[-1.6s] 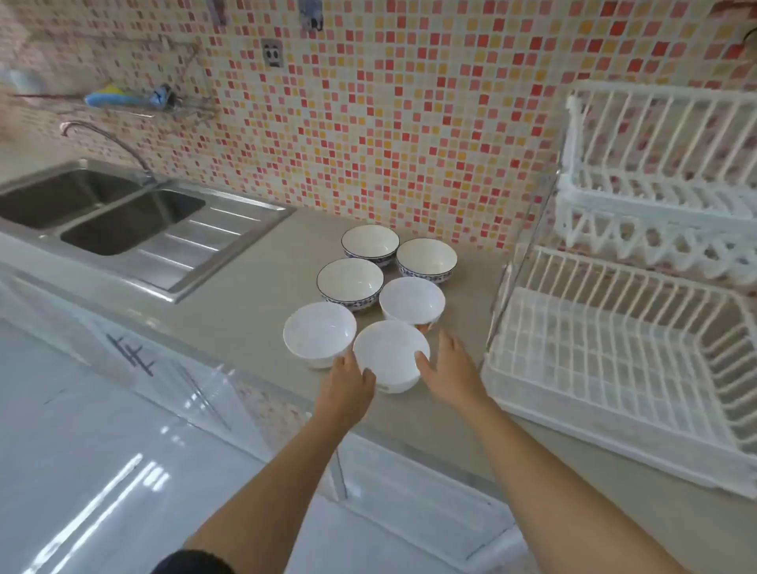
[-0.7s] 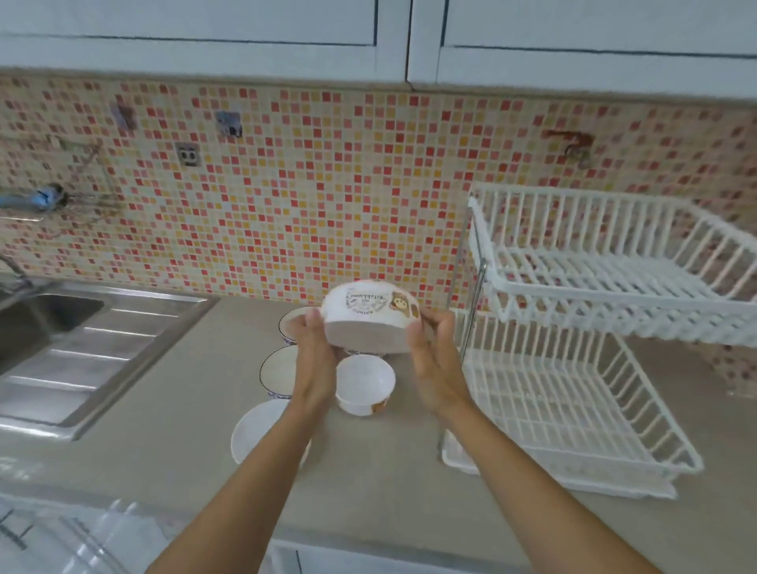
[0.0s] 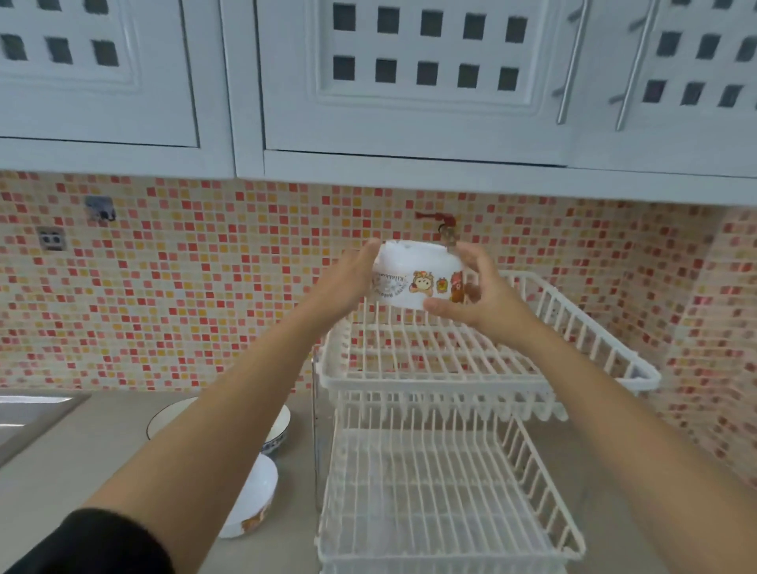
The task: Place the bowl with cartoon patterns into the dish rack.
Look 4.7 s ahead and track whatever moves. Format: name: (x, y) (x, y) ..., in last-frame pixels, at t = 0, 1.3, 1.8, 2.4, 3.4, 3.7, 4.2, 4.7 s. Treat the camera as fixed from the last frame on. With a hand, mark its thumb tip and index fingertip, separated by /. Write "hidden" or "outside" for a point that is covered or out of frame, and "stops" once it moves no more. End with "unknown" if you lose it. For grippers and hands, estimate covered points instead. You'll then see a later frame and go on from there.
white bowl with brown cartoon figures: (416, 276) (402, 338) stops
white bowl with green cartoon band: outside outside outside outside (324, 223) (415, 264) (410, 314) (394, 329)
left hand: (379, 235)/(379, 247) (350, 262)/(334, 252) (116, 367)/(99, 364) outside (258, 196)/(272, 211) (381, 228)/(381, 243) (394, 279)/(378, 303) (376, 261)/(349, 258)
right hand: (422, 303)/(452, 244) (382, 301)/(400, 260) (148, 382)/(171, 342) outside (345, 254)/(380, 193) (427, 293)/(448, 240) (420, 341)/(428, 287) (400, 311)/(416, 260)

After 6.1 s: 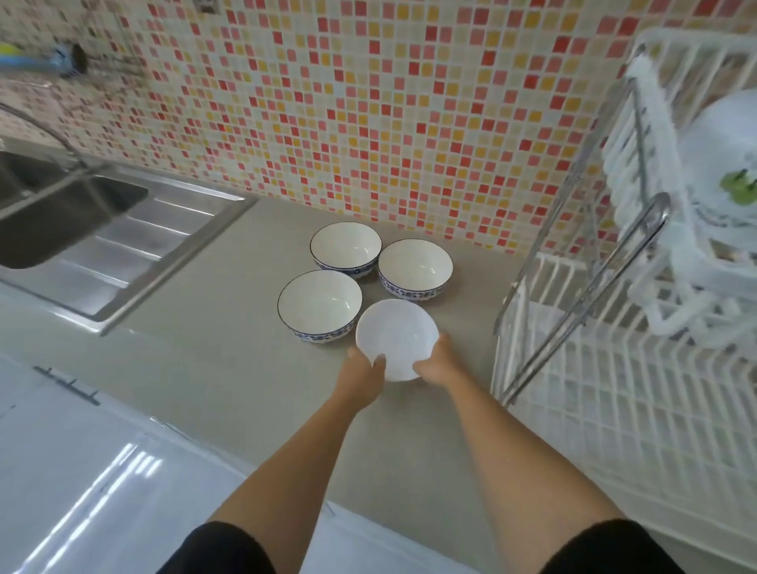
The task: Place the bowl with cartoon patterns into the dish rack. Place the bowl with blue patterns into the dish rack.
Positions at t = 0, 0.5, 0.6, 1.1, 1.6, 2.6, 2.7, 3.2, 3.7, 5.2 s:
white bowl with green cartoon band: (396, 338) (391, 317) (385, 289) outside outside outside stops
bowl with blue rose pattern: (319, 305) (319, 305) (319, 305) (319, 305) (319, 305) (319, 305) (319, 305) (319, 305) (319, 305) (285, 308)
left hand: (375, 360)/(360, 353) (338, 323)/(346, 283) (340, 303)/(344, 252) unknown
right hand: (414, 371)/(438, 340) (397, 312)/(425, 292) (420, 260)/(435, 270) (616, 5)/outside outside outside outside (408, 238)/(481, 101) (336, 312)/(377, 283) (329, 246)/(364, 264)

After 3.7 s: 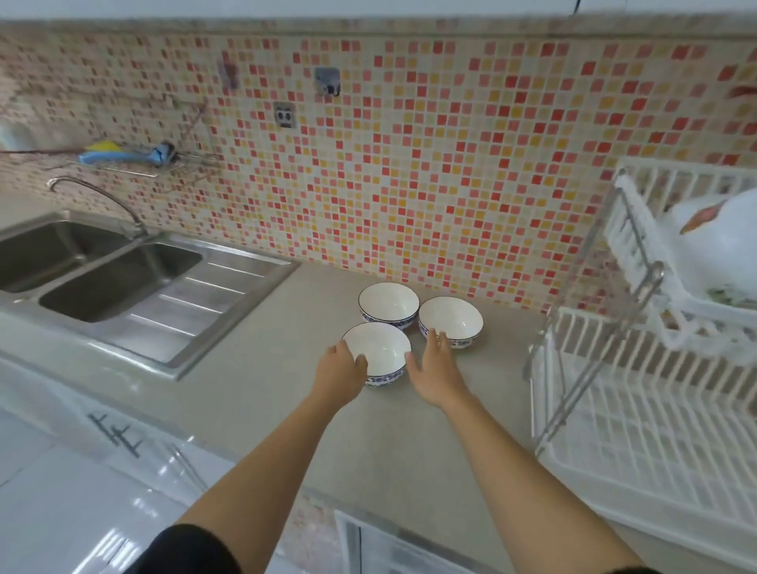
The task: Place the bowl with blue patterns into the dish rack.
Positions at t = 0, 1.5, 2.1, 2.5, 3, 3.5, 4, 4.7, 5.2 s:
bowl with blue rose pattern: (376, 353) (396, 340) outside outside outside outside outside outside outside
left hand: (357, 355)/(345, 351) (349, 329)/(347, 305) (718, 115)/outside outside outside outside outside outside (546, 215)/(525, 166)
right hand: (407, 351)/(434, 329) (435, 294)/(441, 310) outside outside outside outside outside outside (624, 207)/(643, 148)

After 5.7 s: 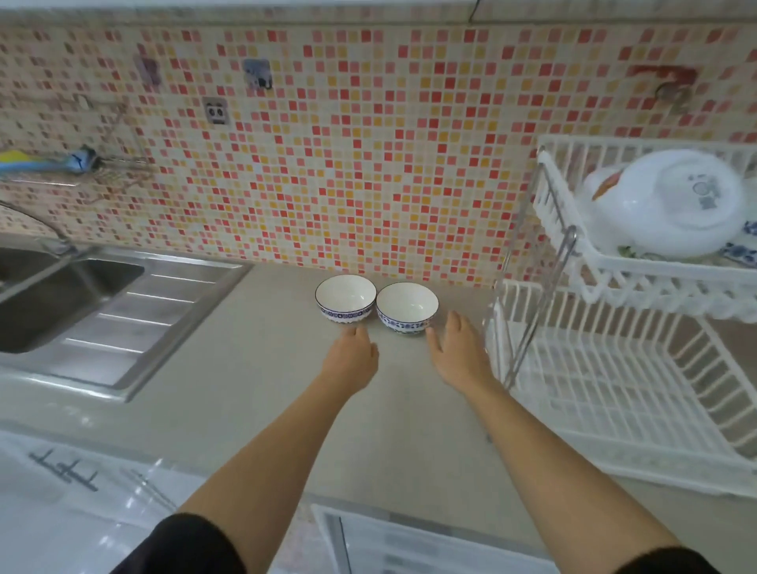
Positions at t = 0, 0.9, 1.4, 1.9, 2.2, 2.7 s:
bowl with blue rose pattern: (407, 308) (408, 307) (395, 344) (364, 301) (468, 227) outside
left hand: (371, 345)/(360, 338) (382, 314)/(368, 315) (356, 354)/(356, 329) (326, 311)/(316, 298) (411, 223)/(404, 220) outside
right hand: (431, 328)/(450, 318) (431, 329)/(431, 334) (425, 367)/(424, 352) (415, 290)/(427, 306) (592, 253)/(559, 174) outside

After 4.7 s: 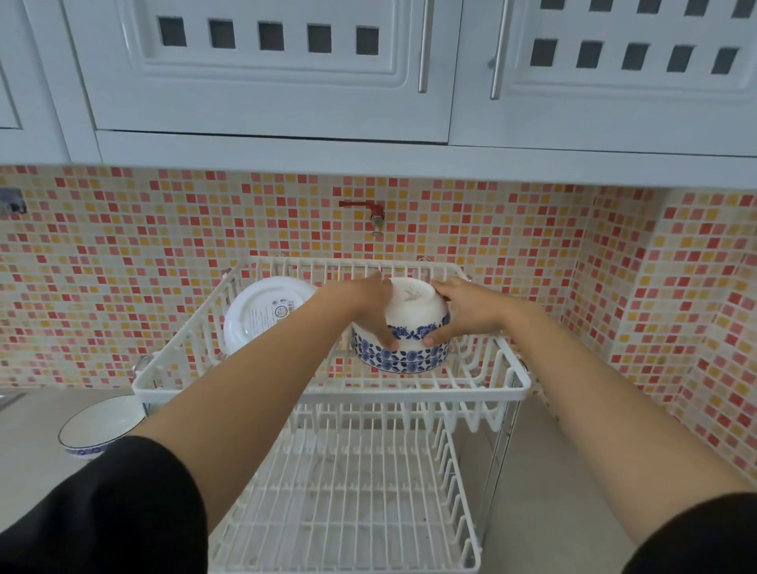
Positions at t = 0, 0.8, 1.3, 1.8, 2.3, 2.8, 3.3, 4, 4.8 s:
bowl with blue rose pattern: (406, 315) (425, 313) (425, 313) (425, 313) (425, 313) (425, 313) (425, 313) (425, 313) hidden
bowl with dense blue floral band: (102, 426) (102, 426) (102, 426) (102, 426) (101, 424) (62, 448) outside outside (407, 312)
left hand: (398, 347)/(391, 281) (92, 266)/(106, 275) outside (16, 453)/(7, 450) (72, 442)/(55, 430) (6, 444)/(22, 439) outside outside (399, 368)/(372, 253)
right hand: (421, 345)/(426, 288) (154, 286)/(193, 253) outside/(45, 347) (89, 420)/(128, 408) (124, 433)/(143, 431) (101, 442)/(117, 425) outside outside/(97, 200) (413, 378)/(432, 257)

